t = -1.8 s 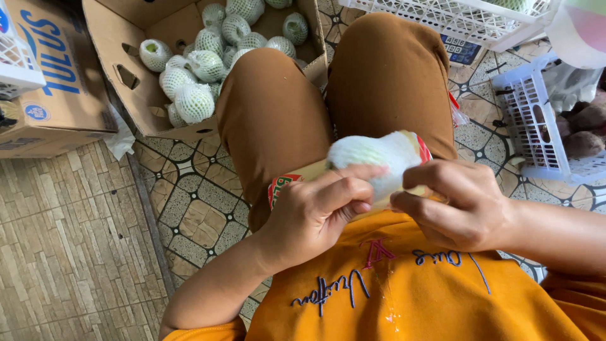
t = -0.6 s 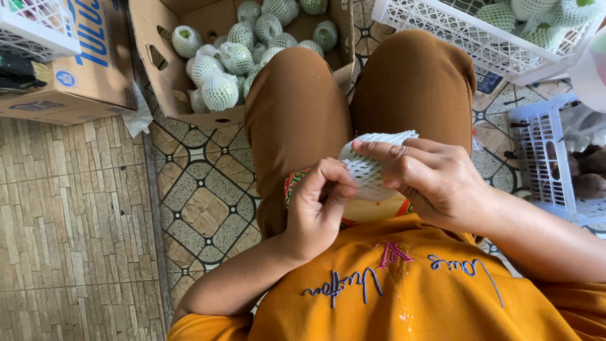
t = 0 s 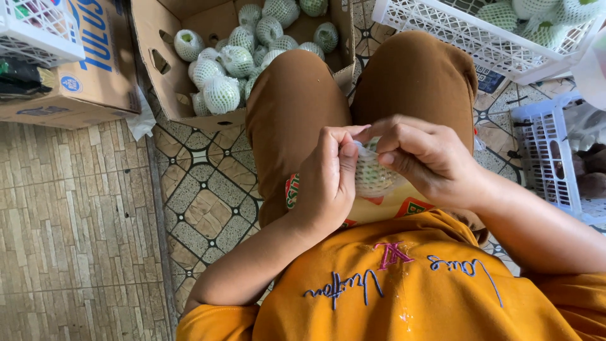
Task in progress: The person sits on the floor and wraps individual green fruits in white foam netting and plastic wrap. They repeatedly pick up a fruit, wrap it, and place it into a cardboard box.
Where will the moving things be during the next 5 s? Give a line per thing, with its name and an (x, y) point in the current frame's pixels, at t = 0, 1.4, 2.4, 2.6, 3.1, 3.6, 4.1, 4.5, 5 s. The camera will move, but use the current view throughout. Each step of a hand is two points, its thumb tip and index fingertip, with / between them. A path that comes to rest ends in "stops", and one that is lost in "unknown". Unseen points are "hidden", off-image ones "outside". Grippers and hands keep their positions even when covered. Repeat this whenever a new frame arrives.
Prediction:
green fruit in white foam net: (373, 169) (372, 174) (347, 174) (336, 165) (367, 141) (385, 121) (386, 101) (387, 86) (356, 47)
red and clear utility knife: hidden hidden hidden (497, 125) (480, 164) (458, 214) (536, 136) (381, 203) (398, 176)
left hand: (351, 141)/(352, 150) (401, 251)/(363, 126) (401, 191)/(390, 113) (390, 193)/(381, 132) (389, 169)/(383, 116) (402, 170)/(388, 109) (403, 178)/(375, 110) (407, 169)/(367, 113) (393, 138)/(374, 88)
right hand: (380, 151)/(377, 159) (360, 128)/(346, 158) (368, 139)/(351, 155) (501, 13)/(504, 29) (464, 130)/(467, 108) (484, 233)/(461, 194) (556, 164)/(557, 129) (416, 221)/(356, 193) (441, 203)/(375, 163)

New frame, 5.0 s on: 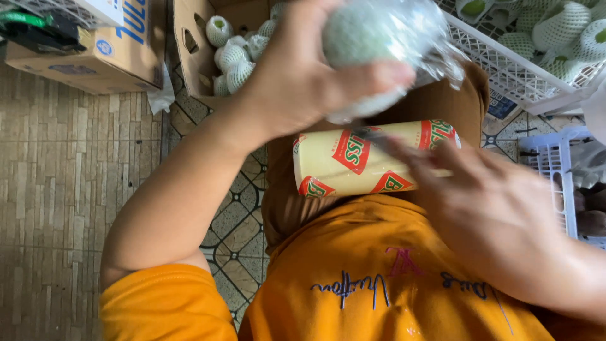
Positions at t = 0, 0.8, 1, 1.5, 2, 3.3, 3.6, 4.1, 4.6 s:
green fruit in white foam net: (379, 43) (292, 11) (293, 35) (298, 49) (273, 36) stops
green fruit in white foam net: hidden hidden hidden (602, 43) (602, 37) (417, 25) (426, 13) (439, 40) (493, 55)
yellow Bliss plastic wrap roll: (375, 158) (375, 158) (375, 158) (375, 158) (375, 158) (375, 158) (375, 158) (369, 170) (372, 174)
red and clear utility knife: (402, 152) (550, 28) (476, 131) (474, 129) (477, 135) hidden hidden hidden hidden
left hand: (406, 74)/(395, 38) outside (331, 33)/(321, 3) (330, 43)/(327, 15) (338, 39)/(335, 14) (415, 13)/outside (411, 54)/outside (397, 225)/(390, 114) (379, 145)/(389, 152)
right hand: (439, 178)/(383, 131) (518, 41)/(539, 23) (467, 145)/(476, 133) (480, 129)/(490, 110) (550, 52)/(569, 9) (411, 70)/outside (411, 72)/outside (473, 44)/(447, 11) (549, 45)/(508, 12)

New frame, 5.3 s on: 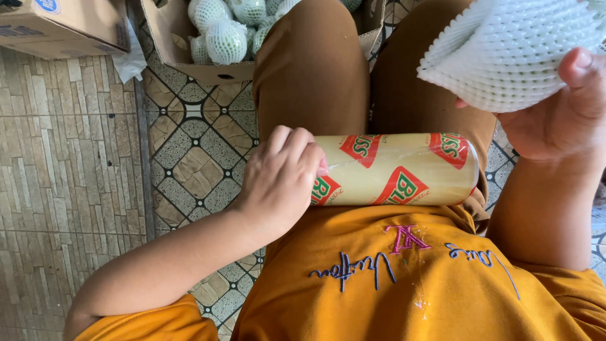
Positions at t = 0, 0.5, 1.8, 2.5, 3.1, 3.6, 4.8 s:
green fruit in white foam net: (507, 52) (448, 78) (448, 107) (414, 106) (392, 127) (396, 143) (399, 132)
yellow Bliss plastic wrap roll: (383, 170) (388, 168) (400, 170) (417, 164) (426, 187) stops
left hand: (308, 161)/(315, 165) (373, 189)/(348, 167) (379, 164)/(382, 168) (411, 187)/(417, 183) (402, 190)/(387, 195) (409, 204)/(408, 199) (424, 240)/(433, 229)
right hand: (571, 58)/(520, 3) (483, 91)/(476, 32) (505, 116)/(455, 58) (457, 118)/(428, 66) (426, 132)/(420, 116) (437, 143)/(440, 121) (411, 174)/(397, 112)

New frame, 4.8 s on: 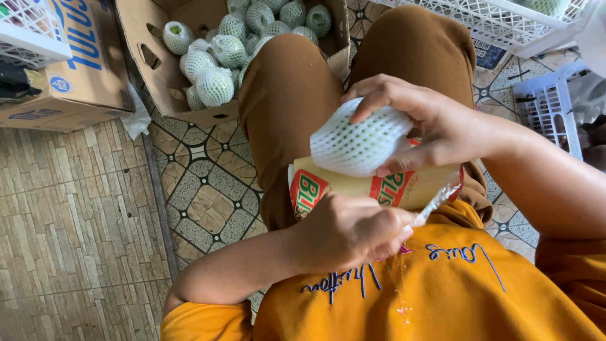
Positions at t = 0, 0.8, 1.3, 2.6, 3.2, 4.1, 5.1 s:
green fruit in white foam net: (361, 138) (372, 153) (375, 163) (388, 167) (359, 161) (377, 133) (373, 123)
red and clear utility knife: hidden hidden hidden hidden hidden (477, 105) (539, 61)
left hand: (407, 233)/(412, 221) (363, 122)/(345, 123) (365, 130)/(358, 137) (312, 95)/(341, 92) (357, 130)/(363, 152) (383, 188)/(377, 90) (385, 166)/(376, 88)
right hand: (382, 173)/(355, 122) (393, 185)/(416, 124) (406, 101)/(404, 105) (384, 182)/(354, 138) (398, 238)/(329, 143) (470, 56)/(472, 46) (524, 88)/(531, 61)

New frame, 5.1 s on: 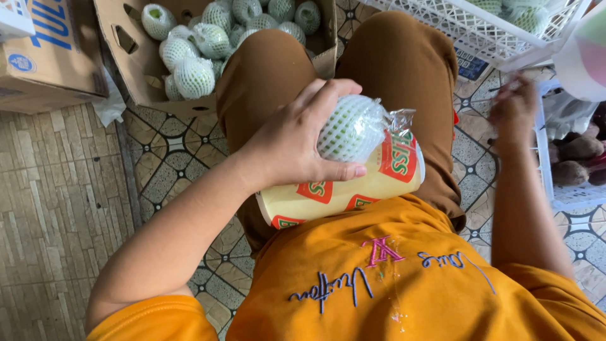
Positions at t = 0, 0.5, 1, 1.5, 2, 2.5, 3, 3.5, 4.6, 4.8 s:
green fruit in white foam net: (351, 130) (360, 124) (349, 130) (341, 126) (264, 116) outside outside outside outside outside
green fruit in white foam net: hidden hidden hidden hidden hidden hidden hidden outside (389, 21) (389, 30)
red and clear utility knife: (519, 76) (401, 195) (381, 224) (380, 204) (403, 144) outside (439, 100) (448, 98) hidden hidden
left hand: (361, 175)/(356, 93) (367, 168)/(361, 70) (366, 169)/(350, 67) (368, 158)/(336, 62) (315, 125)/(275, 6) outside (288, 6)/outside (292, 17)/outside outside (371, 8)/outside
right hand: (503, 101)/(512, 75) (420, 207)/(389, 185) (443, 249)/(360, 214) (413, 222)/(360, 177) (415, 180)/(407, 123) (313, 59)/outside (431, 118)/(441, 105) (463, 74)/(475, 53) (418, 14)/outside (424, 1)/(433, 7)

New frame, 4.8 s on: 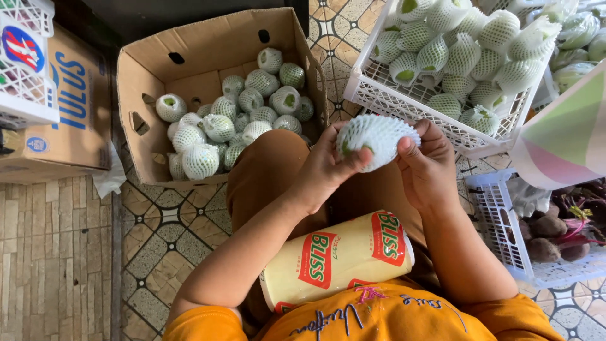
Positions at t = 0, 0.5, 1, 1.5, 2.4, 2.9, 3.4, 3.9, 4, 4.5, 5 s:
green fruit in white foam net: (376, 142) (386, 151) (391, 151) (388, 150) (386, 149) (393, 155) (445, 138) (451, 167) (446, 168) (434, 173) (395, 178)
yellow Bliss plastic wrap roll: (336, 262) (336, 262) (336, 262) (336, 262) (336, 262) (336, 262) (355, 261) stops
left hand: (367, 152)/(359, 126) (346, 140)/(370, 135) (352, 144)/(372, 155) (356, 150)/(367, 140) (356, 156)/(350, 136) (362, 174)/(367, 140) (353, 305)/(358, 243) (304, 280)/(302, 258) (302, 280)/(296, 262) (293, 268)/(302, 270) (314, 271)/(325, 273)
right hand: (404, 138)/(410, 140) (402, 169)/(399, 106) (425, 147)/(398, 103) (383, 190)/(415, 105) (386, 177)/(402, 114) (370, 209)/(378, 144) (451, 172)/(433, 134) (458, 210)/(456, 160) (451, 210)/(452, 163) (438, 219)/(437, 171) (410, 205)/(399, 168)

